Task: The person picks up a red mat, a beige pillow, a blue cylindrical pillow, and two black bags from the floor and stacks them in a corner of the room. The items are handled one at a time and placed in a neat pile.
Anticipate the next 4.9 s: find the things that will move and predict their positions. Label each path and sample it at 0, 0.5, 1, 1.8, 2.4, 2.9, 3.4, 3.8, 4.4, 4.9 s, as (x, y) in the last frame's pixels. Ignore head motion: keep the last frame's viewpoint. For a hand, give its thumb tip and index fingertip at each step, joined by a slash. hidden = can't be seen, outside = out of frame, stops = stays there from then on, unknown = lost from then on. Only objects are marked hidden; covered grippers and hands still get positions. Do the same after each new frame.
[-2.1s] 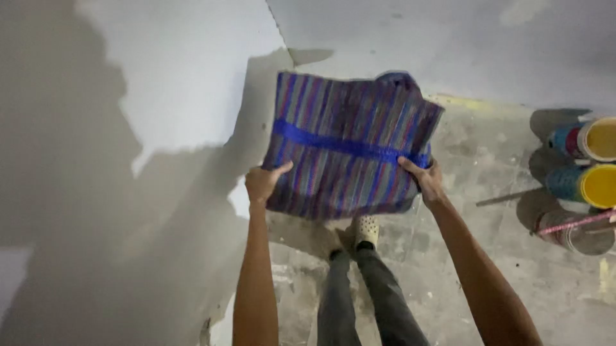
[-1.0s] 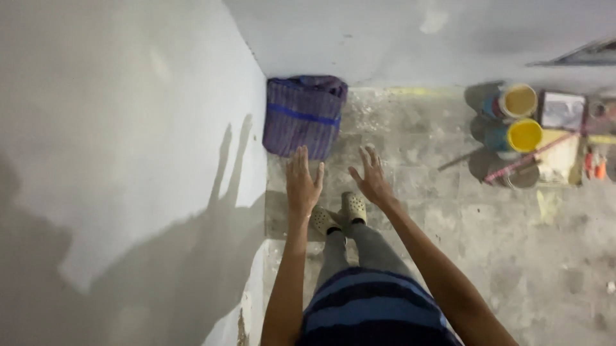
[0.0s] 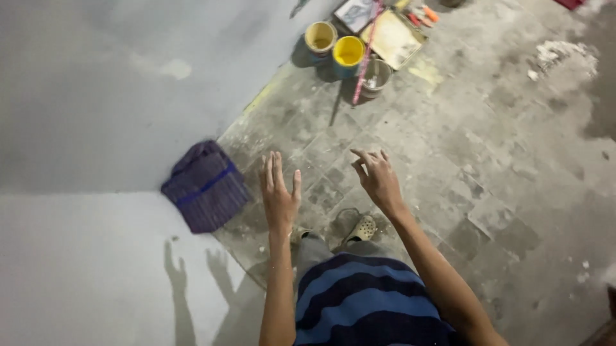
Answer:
left hand: (298, 172)/(277, 153) (425, 131)/(418, 102) (532, 51)/(535, 17) outside outside outside outside outside outside outside
right hand: (354, 164)/(352, 147) (459, 149)/(470, 130) (574, 82)/(594, 66) outside outside outside outside outside outside outside

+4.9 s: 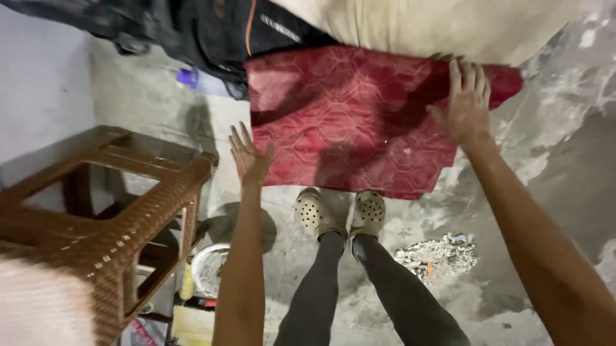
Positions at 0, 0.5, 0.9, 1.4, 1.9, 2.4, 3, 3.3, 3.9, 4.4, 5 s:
folded red mat: (361, 120) (345, 121) (374, 198) (451, 321) outside outside outside outside outside outside outside
left hand: (273, 145)/(240, 124) (270, 118)/(251, 107) (259, 235)/(247, 225) outside outside outside outside outside outside outside outside
right hand: (429, 110)/(457, 61) (433, 139)/(440, 119) (519, 313)/(533, 282) outside unknown

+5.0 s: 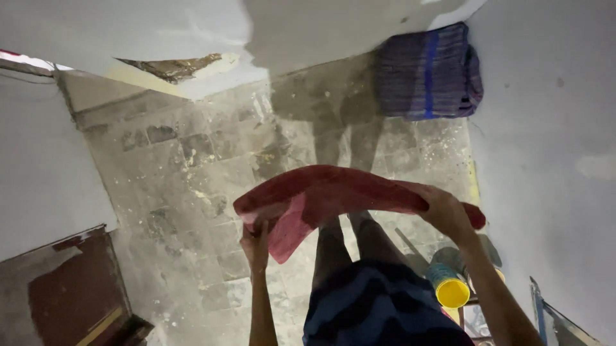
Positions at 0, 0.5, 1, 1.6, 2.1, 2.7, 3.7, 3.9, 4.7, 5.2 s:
folded red mat: (342, 194) (318, 105) (323, 105) stops
left hand: (264, 222)/(255, 217) (222, 116)/(196, 110) (265, 175)/(252, 163) (249, 178)/(240, 162) (201, 156)/(198, 138) (258, 101)/(258, 76) (285, 59)/(302, 37) (252, 56)/(271, 37) (226, 87)/(247, 70) (231, 74)/(255, 63)
right hand: (416, 204)/(413, 188) (388, 49)/(392, 31) (369, 148)/(373, 131) (362, 170)/(367, 153) (322, 177)/(331, 163) (358, 144)/(380, 131) (328, 131)/(357, 132) (287, 139)/(316, 144) (265, 173)/(292, 181) (239, 156)/(264, 167)

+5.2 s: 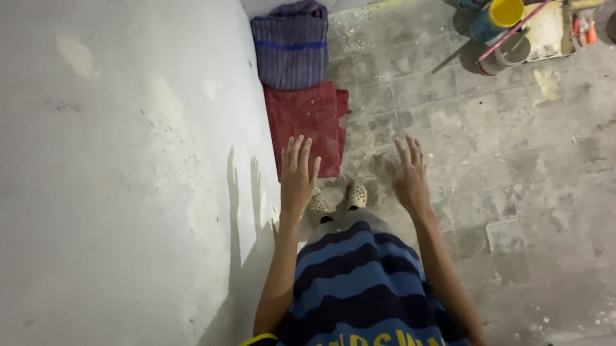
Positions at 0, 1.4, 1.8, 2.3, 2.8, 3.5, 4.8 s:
left hand: (319, 157)/(309, 138) (571, 175)/(591, 148) outside outside outside outside outside
right hand: (386, 162)/(397, 139) outside outside outside outside outside outside

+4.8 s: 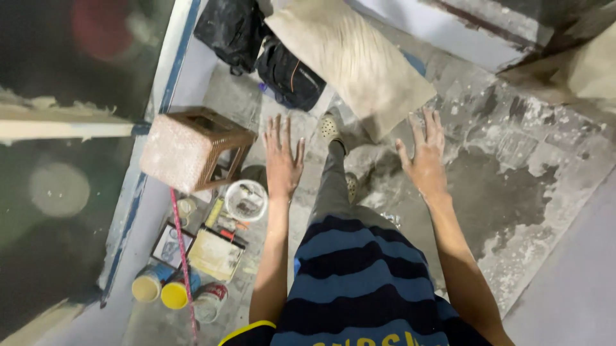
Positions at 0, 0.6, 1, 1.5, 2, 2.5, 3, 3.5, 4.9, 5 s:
beige pillow: (351, 62) (351, 62) (351, 62) (343, 72) (352, 69) (302, 96) (245, 201) (232, 244) outside outside
left hand: (304, 139)/(287, 115) (317, 66)/(305, 51) (325, 62)/(314, 62) (326, 70)/(326, 75) (322, 70)/(325, 73) (274, 160)/(286, 166) (274, 338)/(281, 335) outside outside outside
right hand: (398, 142)/(411, 114) (398, 59)/(414, 34) (377, 58)/(390, 43) (373, 65)/(375, 61) (404, 50)/(402, 49) (329, 63)/(333, 61) (211, 244)/(212, 237) outside outside outside

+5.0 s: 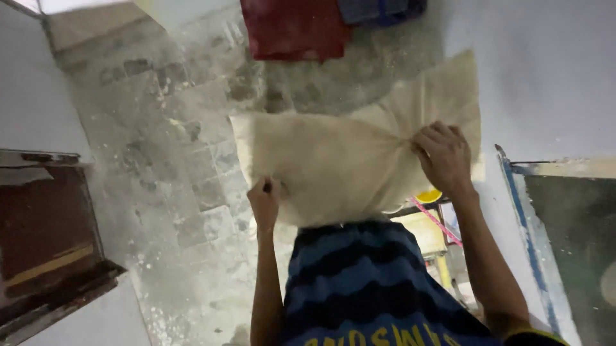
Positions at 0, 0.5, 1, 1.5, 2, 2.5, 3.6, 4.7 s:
beige pillow: (356, 159) (343, 75) (335, 27) (339, 0) outside outside stops
left hand: (274, 179)/(272, 186) (264, 67)/(264, 68) outside outside outside outside outside outside
right hand: (413, 151)/(416, 146) outside outside outside outside outside outside outside/(393, 1)

